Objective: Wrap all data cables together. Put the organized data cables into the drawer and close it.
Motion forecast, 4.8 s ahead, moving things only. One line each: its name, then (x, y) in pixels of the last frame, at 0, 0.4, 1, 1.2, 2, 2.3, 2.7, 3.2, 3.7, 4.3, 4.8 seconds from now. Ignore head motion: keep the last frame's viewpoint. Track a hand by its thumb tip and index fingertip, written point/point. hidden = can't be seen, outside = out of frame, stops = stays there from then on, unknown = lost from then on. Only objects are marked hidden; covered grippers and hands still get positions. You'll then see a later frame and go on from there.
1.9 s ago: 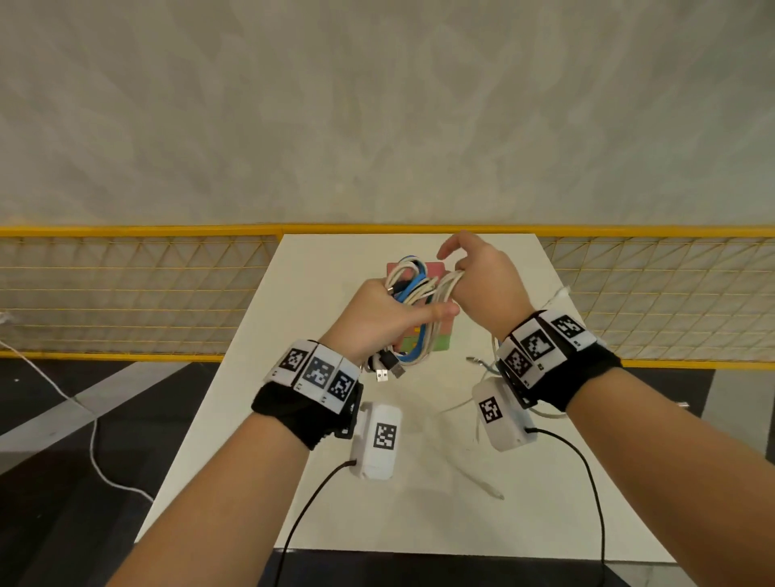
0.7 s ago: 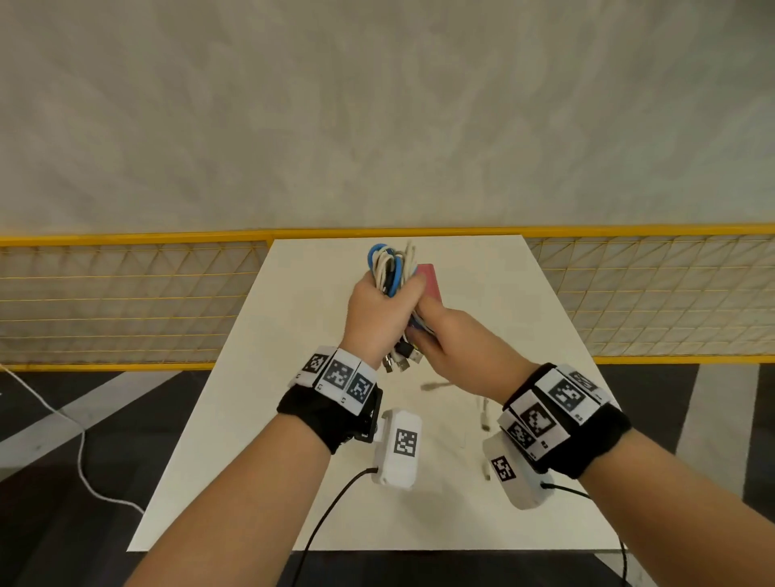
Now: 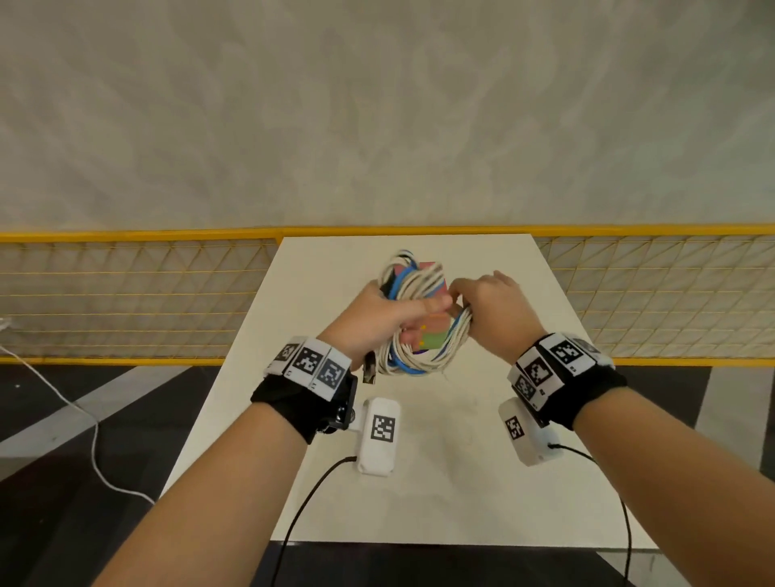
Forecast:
bundle of white, blue and black data cables: (418, 315) (432, 323) (417, 299) (423, 295) (398, 277) (403, 292) (383, 295) (365, 300) (367, 313) (400, 294) (399, 311)
left hand: (448, 296)/(432, 308) (478, 326)/(448, 326) (445, 289)/(441, 273) (458, 284)/(438, 269) (428, 274)/(403, 263) (440, 279)/(416, 272) (412, 287)/(390, 281) (391, 299)/(385, 289) (391, 320)/(382, 306) (417, 302)/(406, 285) (405, 331)/(401, 309)
right hand: (449, 300)/(451, 296) (452, 299)/(445, 256) (447, 295)/(434, 289) (453, 278)/(412, 280) (449, 324)/(426, 322) (449, 307)/(442, 304) (424, 312)/(414, 279) (408, 323)/(391, 290) (413, 273)/(405, 236) (420, 310)/(408, 312) (434, 344)/(459, 334)

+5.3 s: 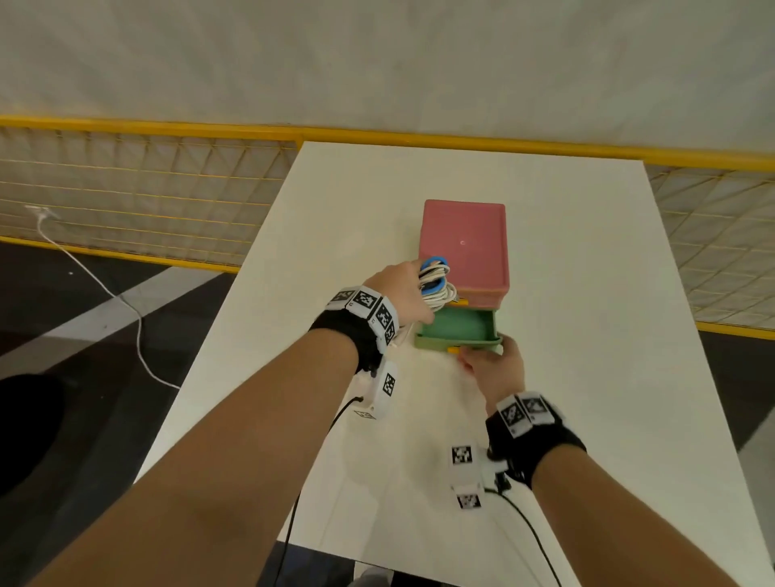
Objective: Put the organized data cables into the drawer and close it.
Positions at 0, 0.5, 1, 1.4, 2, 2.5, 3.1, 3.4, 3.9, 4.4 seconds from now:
bundle of white, blue and black data cables: (432, 284) (437, 299) (450, 315) (458, 326) (456, 325) (456, 335) (453, 337) (451, 333) stops
green plastic drawer with yellow handle: (458, 329) (457, 349) (473, 354) (473, 354) (473, 354) (473, 354) (473, 354) (473, 354) (473, 354) (469, 347)
left hand: (427, 319)/(434, 286) (433, 330)/(438, 287) (467, 329)/(447, 320) (456, 348)/(430, 315) (453, 365)/(430, 344) (452, 353)/(435, 317) (438, 363)/(441, 353) (444, 357)/(442, 352) (431, 338)/(431, 311) (416, 335)/(434, 312)
right hand: (462, 352)/(480, 338) (494, 344)/(493, 322) (468, 368)/(480, 311) (469, 369)/(468, 317) (460, 373)/(466, 313) (472, 373)/(466, 343) (481, 404)/(466, 365) (486, 395)/(459, 346) (476, 366)/(457, 345) (485, 367)/(456, 345)

